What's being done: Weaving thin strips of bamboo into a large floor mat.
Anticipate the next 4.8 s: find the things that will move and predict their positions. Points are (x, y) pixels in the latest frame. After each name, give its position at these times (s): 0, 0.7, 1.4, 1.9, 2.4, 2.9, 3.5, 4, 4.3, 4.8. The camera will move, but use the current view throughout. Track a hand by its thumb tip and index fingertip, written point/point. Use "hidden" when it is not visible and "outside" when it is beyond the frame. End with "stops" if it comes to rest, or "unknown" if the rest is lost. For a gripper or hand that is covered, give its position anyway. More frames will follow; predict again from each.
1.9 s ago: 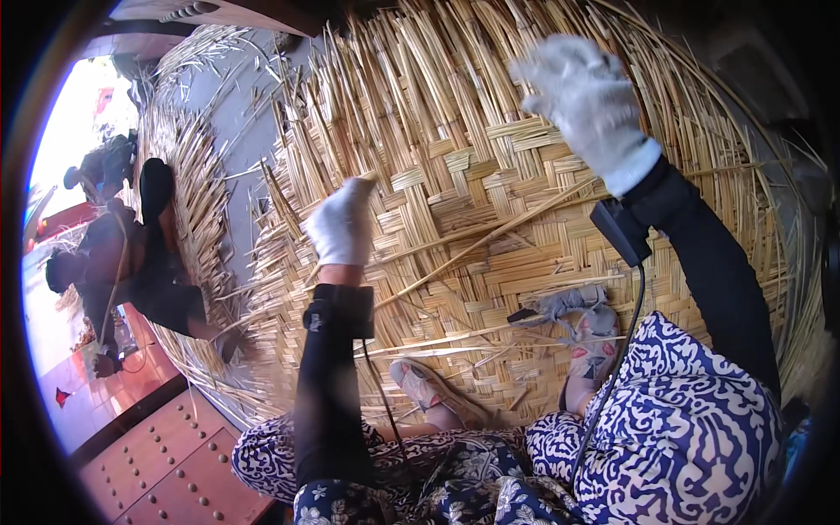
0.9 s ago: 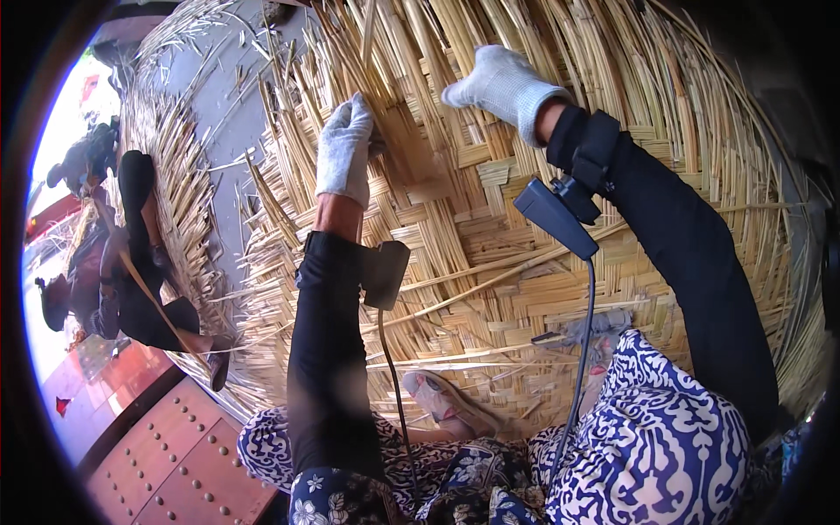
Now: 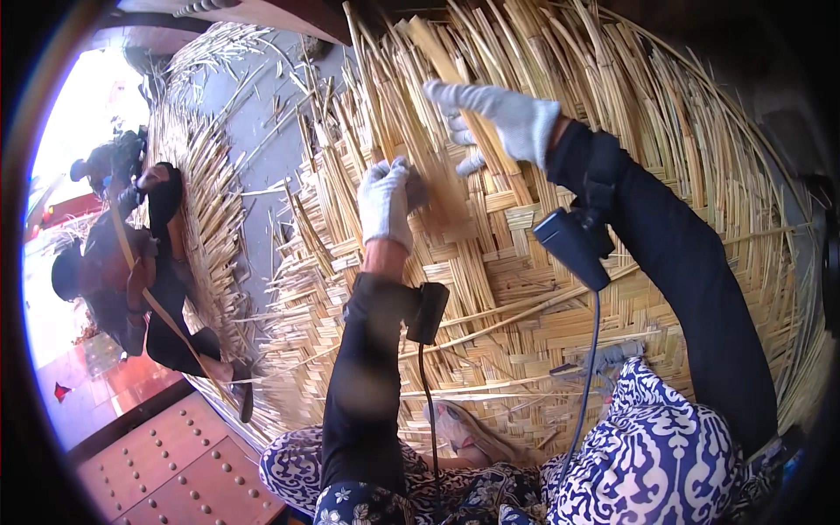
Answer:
short flat bamboo strip: hidden (597, 111) (610, 117) (610, 117) (610, 117) (610, 117) (610, 117) (619, 165) (645, 146) (578, 91)
left hand: (404, 160)/(405, 162) (415, 166)/(415, 166) (409, 167)/(408, 161) (413, 166)/(423, 157) (401, 175)/(392, 171) (401, 191)/(392, 192) (435, 156)/(421, 145) (446, 161)/(437, 144) (579, 165)/(571, 147) (563, 132)/(548, 145)
right hand: (435, 88)/(439, 96) (549, 108)/(536, 96) (508, 116)/(495, 100) (495, 115)/(497, 111) (516, 118)/(518, 114) (541, 146)/(548, 143) (548, 159)/(544, 140) (644, 160)/(635, 164) (658, 132)/(647, 124) (610, 123)/(618, 108)

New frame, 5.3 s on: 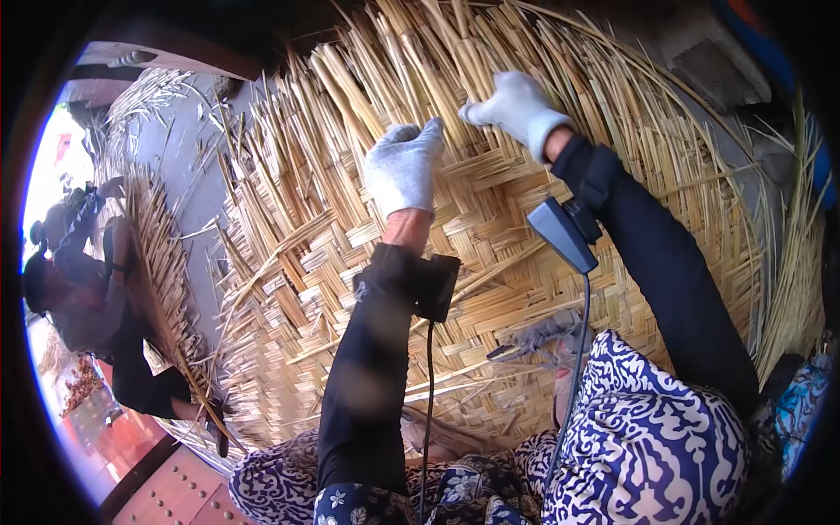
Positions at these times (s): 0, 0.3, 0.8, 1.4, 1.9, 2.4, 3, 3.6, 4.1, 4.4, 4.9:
knife with cloth-wrapped handle: (538, 335) (538, 335) (538, 335) (538, 335) (538, 335) (538, 335) (549, 321) (317, 259) (251, 310) (257, 314) (363, 383)
short flat bamboo strip: (428, 108) (468, 142) (532, 130) hidden hidden hidden hidden hidden hidden hidden hidden
flat bamboo weaving strip: (299, 236) (299, 236) (299, 236) (299, 236) (299, 236) (299, 236) (299, 236) (267, 262) (282, 262) (279, 272) (275, 255)
long thin bamboo strip: hidden hidden hidden hidden hidden hidden (200, 364) (200, 361) (210, 362) (203, 341) (258, 345)
left hand: (442, 122)/(434, 137) (460, 139)/(453, 133) (508, 136)/(514, 117) (537, 108)/(513, 119) (516, 161)/(518, 166) (111, 308)/(122, 282) (259, 315)/(266, 304) (211, 328)/(213, 324) (225, 327)/(222, 322) (208, 317)/(208, 320) (267, 340)/(283, 343)
right hand: (462, 116)/(499, 99) (497, 112)/(490, 105) (561, 106)/(567, 94) (550, 53)/(539, 54) (530, 78)/(523, 73) (532, 283)/(534, 276) (559, 319)/(550, 305) (329, 312)/(313, 258) (254, 326)/(260, 306) (264, 313)/(265, 304) (306, 232)/(303, 219)

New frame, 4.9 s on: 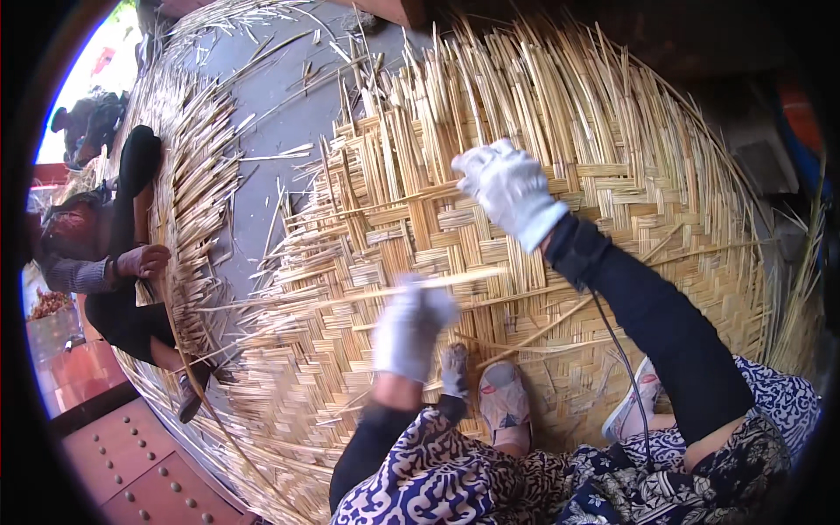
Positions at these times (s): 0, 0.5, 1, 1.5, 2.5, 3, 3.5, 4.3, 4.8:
flat bamboo weaving strip: (381, 206) (361, 219) (351, 225) (410, 98) (460, 92) (363, 214) (367, 139) (364, 135) (374, 128)
long thin bamboo strip: (367, 294) (346, 297) stops
left hand: (377, 292)/(398, 300) (409, 219)/(406, 208) (383, 201)/(376, 207) (407, 183)/(387, 165) (394, 160)/(383, 148) (321, 212)/(313, 203) (362, 195)/(341, 180) (375, 174)/(349, 158) (389, 175)/(381, 171)
right hand: (455, 188)/(453, 174) (444, 199)/(445, 188) (435, 206)/(446, 191) (459, 171)/(483, 166) (481, 173)/(469, 153) (385, 206)/(389, 181) (393, 188)/(409, 182) stops

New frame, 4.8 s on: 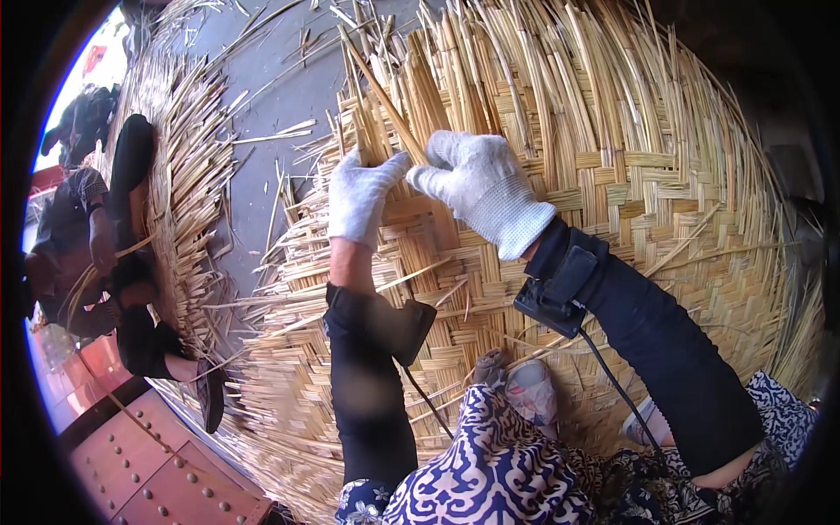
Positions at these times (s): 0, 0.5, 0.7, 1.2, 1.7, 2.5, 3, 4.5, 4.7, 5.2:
flat bamboo weaving strip: (385, 101) (389, 168) (333, 164) hidden hidden hidden hidden hidden hidden hidden
left hand: (405, 157)/(395, 152) (389, 163)/(387, 153) (317, 174)/(336, 158) (338, 200)/(330, 186) (351, 199)/(343, 202) (365, 197)/(356, 192) (453, 177)/(431, 159) (550, 137)/(523, 124) (550, 137)/(525, 127) (566, 134)/(532, 121)
right hand: (413, 172)/(431, 164) (415, 167)/(422, 163) (415, 171)/(414, 165) (424, 172)/(414, 164) (482, 193)/(483, 148) (498, 224)/(505, 166) (578, 259)/(578, 213) (591, 172)/(584, 151) (625, 149)/(614, 136) (598, 131)/(615, 132)

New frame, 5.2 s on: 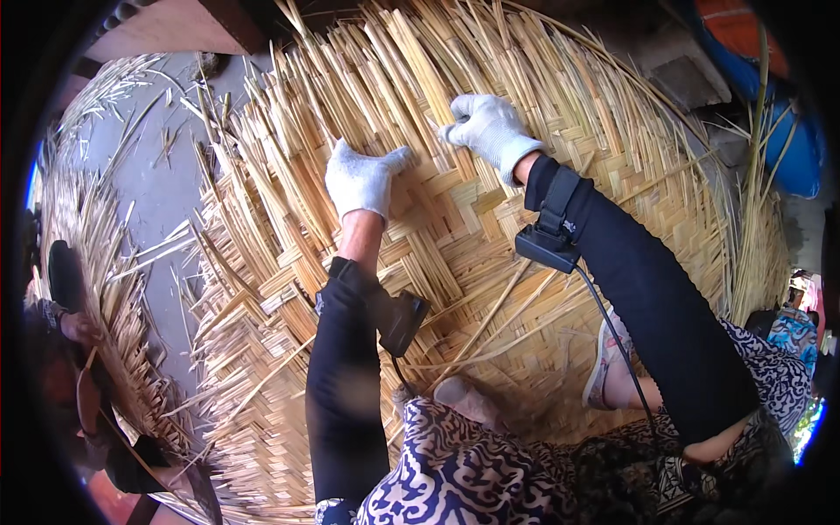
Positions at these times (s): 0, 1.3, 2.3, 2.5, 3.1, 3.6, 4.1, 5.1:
long thin bamboo strip: (299, 352) (299, 352) (299, 352) (299, 352) (299, 352) (299, 352) (359, 297) (330, 339)
left hand: (408, 149)/(374, 149) (428, 116)/(412, 116) (422, 191)/(360, 158) (406, 197)/(339, 169) (443, 201)/(408, 164) (416, 225)/(394, 191) (338, 307)/(341, 296) (464, 424)/(464, 411)
right hand: (441, 132)/(461, 125) (453, 127)/(471, 125) (428, 150)/(454, 112) (424, 156)/(449, 116) (432, 147)/(453, 131) (524, 172)/(531, 117) (519, 168)/(514, 132) (526, 237)/(501, 194)

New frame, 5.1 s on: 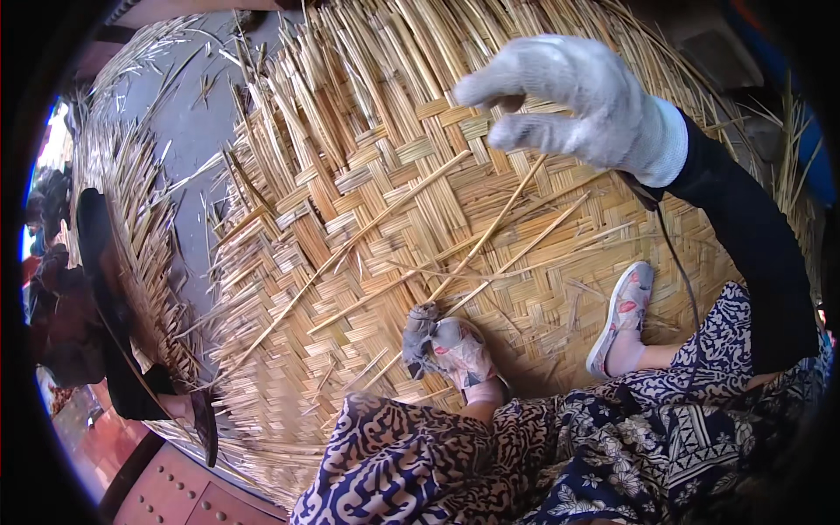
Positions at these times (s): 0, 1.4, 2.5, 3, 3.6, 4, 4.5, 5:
left hand: (459, 368)/(463, 356) (438, 337)/(426, 329) (482, 351)/(477, 343) (449, 328)/(457, 319) (445, 444)/(448, 443) (404, 430)/(390, 435) (364, 416)/(357, 426) (380, 448)/(384, 453)
right hand: (503, 144)/(481, 106) (491, 166)/(445, 92) (525, 175)/(504, 174) (525, 176)/(504, 172) (514, 162)/(499, 162) (508, 164)/(501, 160) (523, 202)/(517, 194) (528, 209)/(522, 201)

